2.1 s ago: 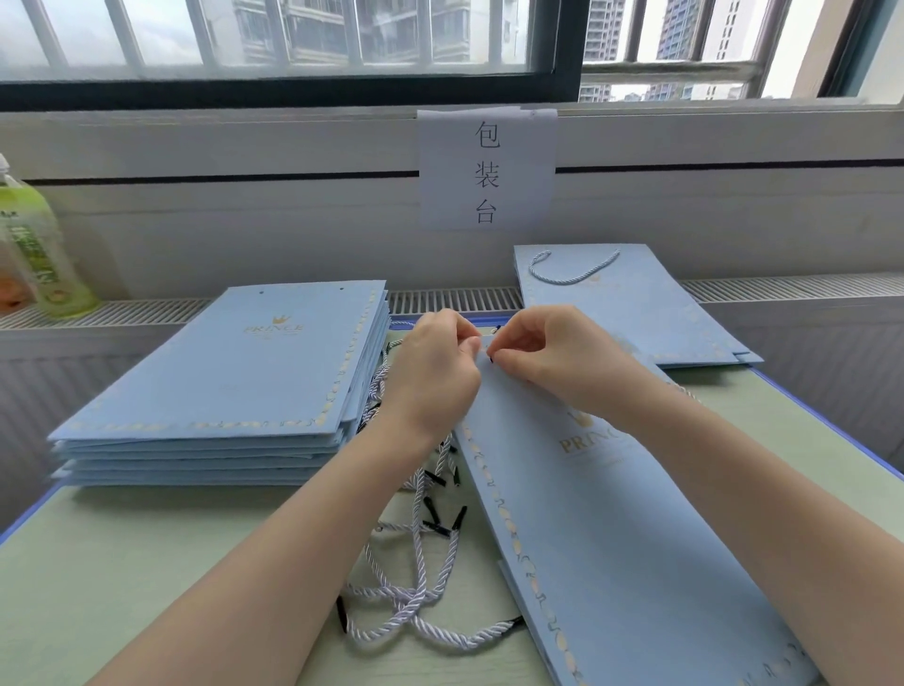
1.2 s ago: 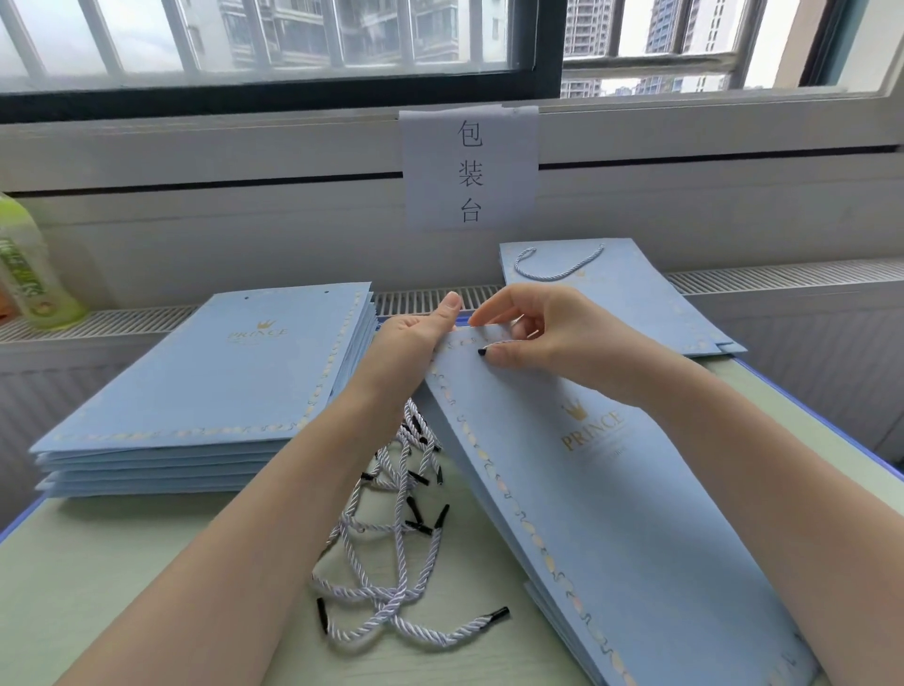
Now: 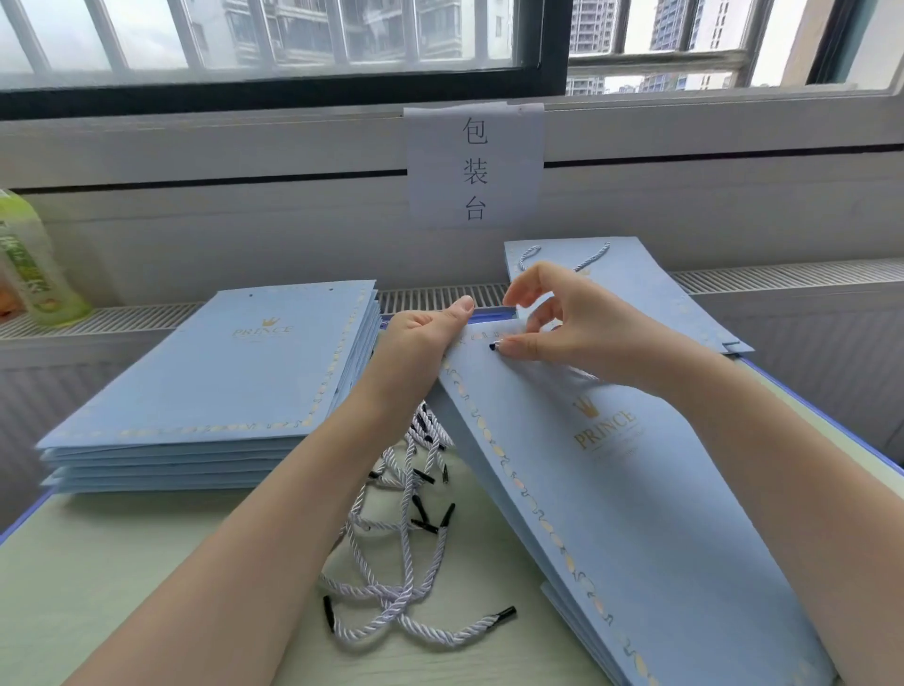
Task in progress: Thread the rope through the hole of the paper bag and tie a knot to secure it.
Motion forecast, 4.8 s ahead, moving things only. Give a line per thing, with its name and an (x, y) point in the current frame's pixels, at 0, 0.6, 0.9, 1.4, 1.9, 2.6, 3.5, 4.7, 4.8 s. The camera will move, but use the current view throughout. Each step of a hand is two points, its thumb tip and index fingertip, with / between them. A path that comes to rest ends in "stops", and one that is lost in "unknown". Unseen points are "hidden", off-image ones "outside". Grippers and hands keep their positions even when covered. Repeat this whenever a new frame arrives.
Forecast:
light blue paper gift bag: (636, 495) (608, 474) (623, 487) (629, 493) (628, 516) (615, 503) (603, 498) (625, 485) (638, 477)
silver twisted rope with black tips: (503, 344) (544, 318) (562, 278) (544, 352) (529, 388) (526, 435) (518, 445) (561, 406) (571, 372)
left hand: (471, 295)/(478, 356) (443, 308)/(407, 357) (452, 371)/(423, 388) (489, 369)/(458, 354) (519, 414)/(494, 362) (472, 365)/(464, 369) (458, 368)/(489, 353) (476, 338)/(472, 374) (489, 357)/(478, 376)
right hand: (494, 340)/(504, 307) (527, 321)/(539, 347) (563, 252)/(584, 278) (553, 349)/(582, 339) (561, 432)/(578, 433) (525, 334)/(510, 324) (480, 345)/(481, 343) (540, 272)/(525, 267) (560, 265)/(543, 256)

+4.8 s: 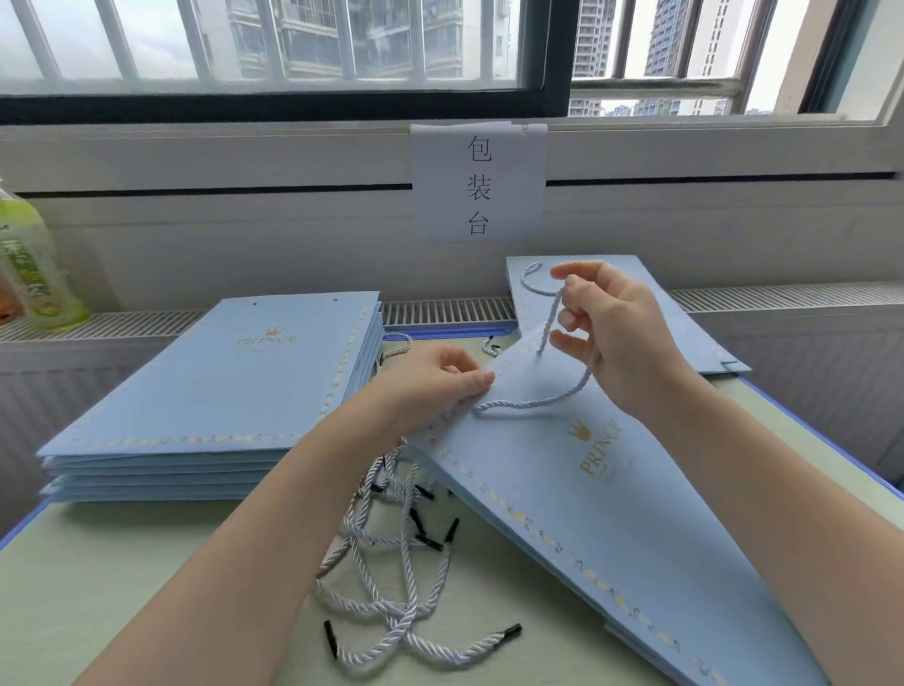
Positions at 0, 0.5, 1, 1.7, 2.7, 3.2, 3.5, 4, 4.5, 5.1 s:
light blue paper gift bag: (643, 495) (573, 385) (446, 267) (549, 331) (548, 385) (553, 425) (553, 425) (553, 425) (554, 449) (593, 485)
silver twisted rope with black tips: (576, 389) (516, 345) hidden hidden hidden hidden hidden hidden hidden hidden
silver twisted rope with black tips: hidden hidden hidden hidden (465, 381) (499, 347) (489, 340) (533, 305) (534, 408) (534, 385)
left hand: (495, 372)/(484, 391) (398, 315)/(410, 306) (323, 292)/(318, 274) (447, 409)/(424, 388) (465, 363)/(444, 381) (490, 334)/(471, 355) (492, 335)/(477, 339) (428, 294)/(435, 330) (461, 357)/(466, 379) (435, 327)/(436, 353)
right hand: (566, 284)/(550, 274) (527, 285)/(519, 298) (618, 293)/(583, 247) (650, 268)/(665, 264) (597, 349)/(624, 345) (495, 355)/(496, 360) (511, 324)/(488, 332) (663, 311)/(635, 298) (644, 370)/(632, 374) (640, 347)/(615, 348)

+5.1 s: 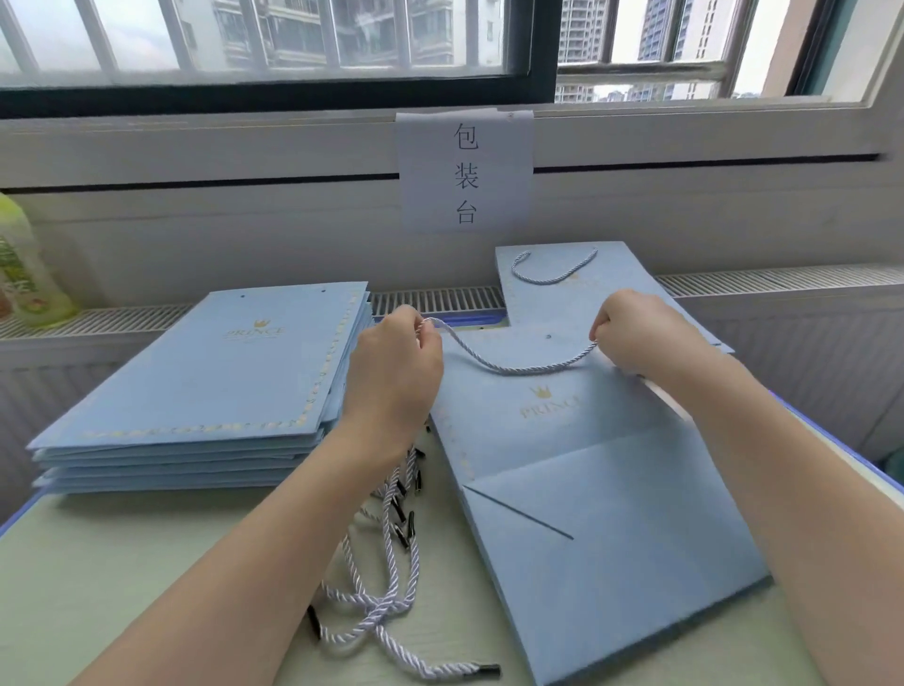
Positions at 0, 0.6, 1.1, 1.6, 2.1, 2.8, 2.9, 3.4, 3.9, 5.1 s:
light blue paper gift bag: (579, 467) (592, 513) (593, 517) (596, 519) (590, 514) (593, 508) (594, 507) (593, 510) (597, 502) (604, 531)
silver twisted rope with black tips: (520, 371) (543, 437) (560, 456) (580, 459) (572, 451) (571, 443) (573, 442) (564, 452) (565, 430) (553, 474)
left hand: (420, 315)/(422, 340) (476, 351)/(486, 353) (456, 389)/(452, 391) (446, 376)/(449, 380) (449, 349)/(458, 365) (443, 305)/(460, 347) (443, 302)/(457, 342) (460, 319)/(472, 351) (453, 306)/(442, 359) (466, 358)/(451, 359)
right hand: (623, 331)/(600, 333) (462, 356)/(454, 358) (463, 396)/(467, 393) (476, 379)/(470, 383) (465, 370)/(457, 372) (462, 356)/(461, 328) (464, 353)/(464, 326) (459, 365)/(462, 344) (470, 351)/(483, 331) (498, 381)/(514, 377)

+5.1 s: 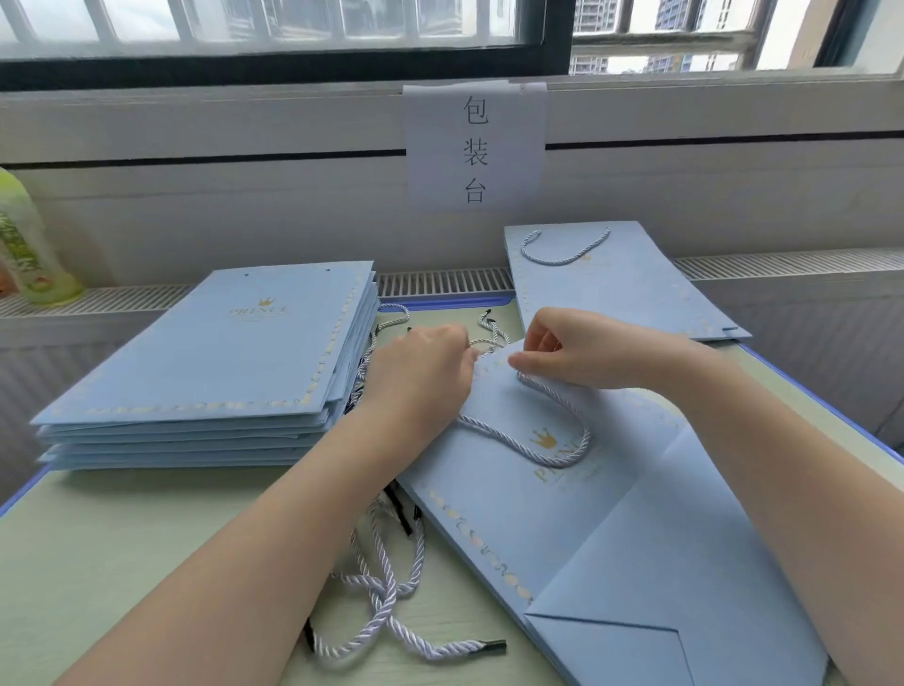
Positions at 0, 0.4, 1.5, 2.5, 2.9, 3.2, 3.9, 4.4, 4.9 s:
light blue paper gift bag: (614, 516) (610, 526) (590, 510) (594, 493) (589, 495) (613, 465) (657, 444) (491, 339) (439, 268)
silver twisted rope with black tips: (562, 458) (552, 469) (539, 466) (539, 454) (532, 446) (562, 391) (590, 297) (492, 292) (409, 241)
left hand: (474, 338)/(458, 340) (495, 372)/(479, 356) (464, 355)/(480, 349) (470, 350)/(493, 344) (465, 346)/(474, 340) (473, 309)/(448, 323) (483, 347)/(456, 364) (314, 236)/(312, 253) (244, 274)/(257, 276)
right hand: (507, 363)/(523, 359) (525, 352)/(503, 358) (486, 353)/(491, 325) (492, 318)/(504, 313) (489, 339)/(504, 348) (553, 266)/(557, 291) (607, 234)/(594, 193) (571, 280)/(540, 279) (570, 324)/(526, 259)

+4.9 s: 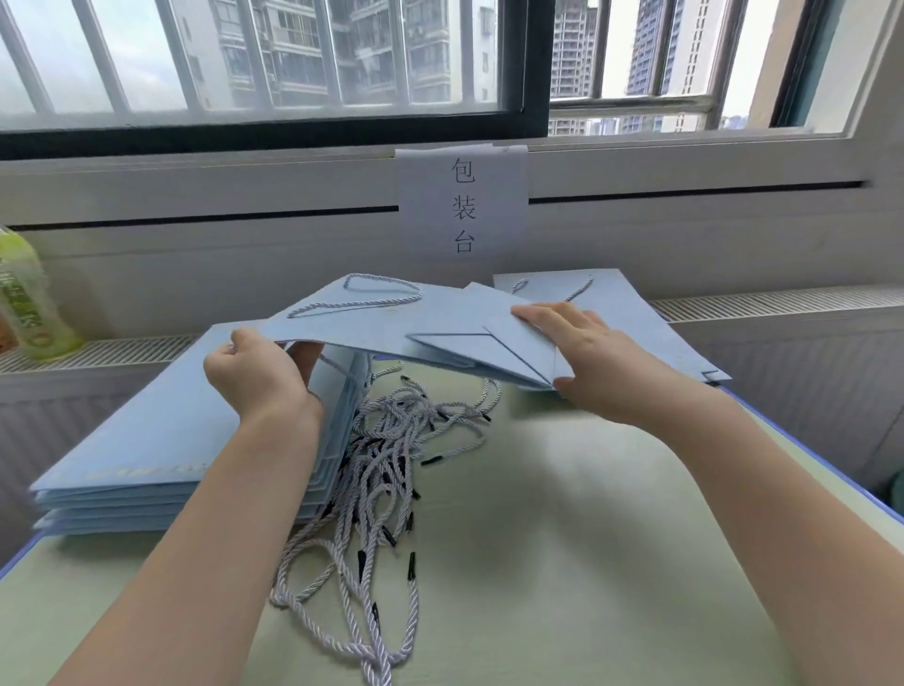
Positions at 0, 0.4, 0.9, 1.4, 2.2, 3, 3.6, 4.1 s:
light blue paper gift bag: (431, 325) (468, 232) (538, 294) (594, 310) (586, 332) stops
light blue paper gift bag: (184, 407) (184, 407) (184, 407) (184, 407) (184, 407) (215, 418) (220, 412) (352, 393)
silver twisted rope with black tips: hidden (341, 266) (462, 289) (545, 292) (540, 311) stops
silver twisted rope with black tips: hidden hidden hidden hidden hidden (474, 356) (466, 414) (480, 418)
bunch of silver ropes: (379, 481) (379, 481) (379, 481) (379, 481) (379, 484) (418, 435) stops
left hand: (246, 334)/(258, 337) (365, 283)/(367, 267) (465, 395)/(471, 381) (441, 433)/(425, 411) (397, 376)/(409, 364) (327, 389)/(325, 385) (339, 384)/(323, 385) (457, 337)/(431, 378)
right hand: (557, 373)/(513, 313) (594, 255)/(599, 280) (610, 332)/(602, 347) (615, 353)/(611, 353) (333, 645)/(309, 569) (499, 354)/(474, 350) (459, 384)/(431, 389) (476, 322)/(445, 369)

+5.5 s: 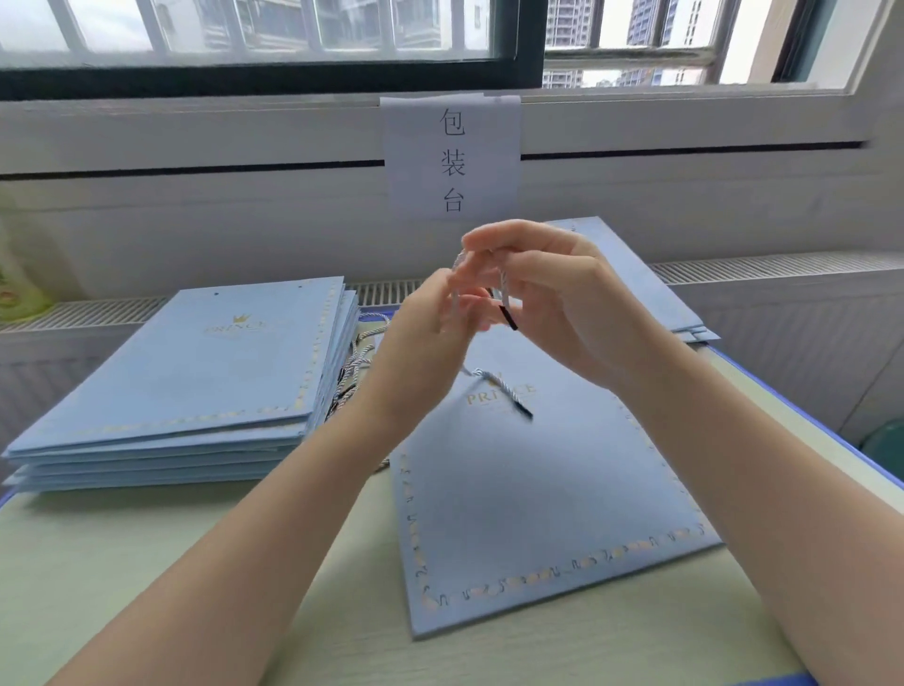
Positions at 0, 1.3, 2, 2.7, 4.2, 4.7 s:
light blue paper gift bag: (537, 467) (536, 457) (565, 487) (567, 476) (582, 474) (582, 481)
silver twisted rope with black tips: (463, 290) (628, 362) (633, 380) (611, 368) (468, 326) (474, 328)
left hand: (493, 297)/(495, 292) (419, 358)/(393, 333) (435, 367)/(411, 358) (424, 316)/(431, 324) (422, 267)/(435, 331) (428, 278)/(437, 332)
right hand: (490, 275)/(462, 255) (533, 331)/(498, 330) (465, 366)/(471, 366) (472, 332)/(467, 338) (449, 332)/(450, 304) (450, 333)/(449, 312)

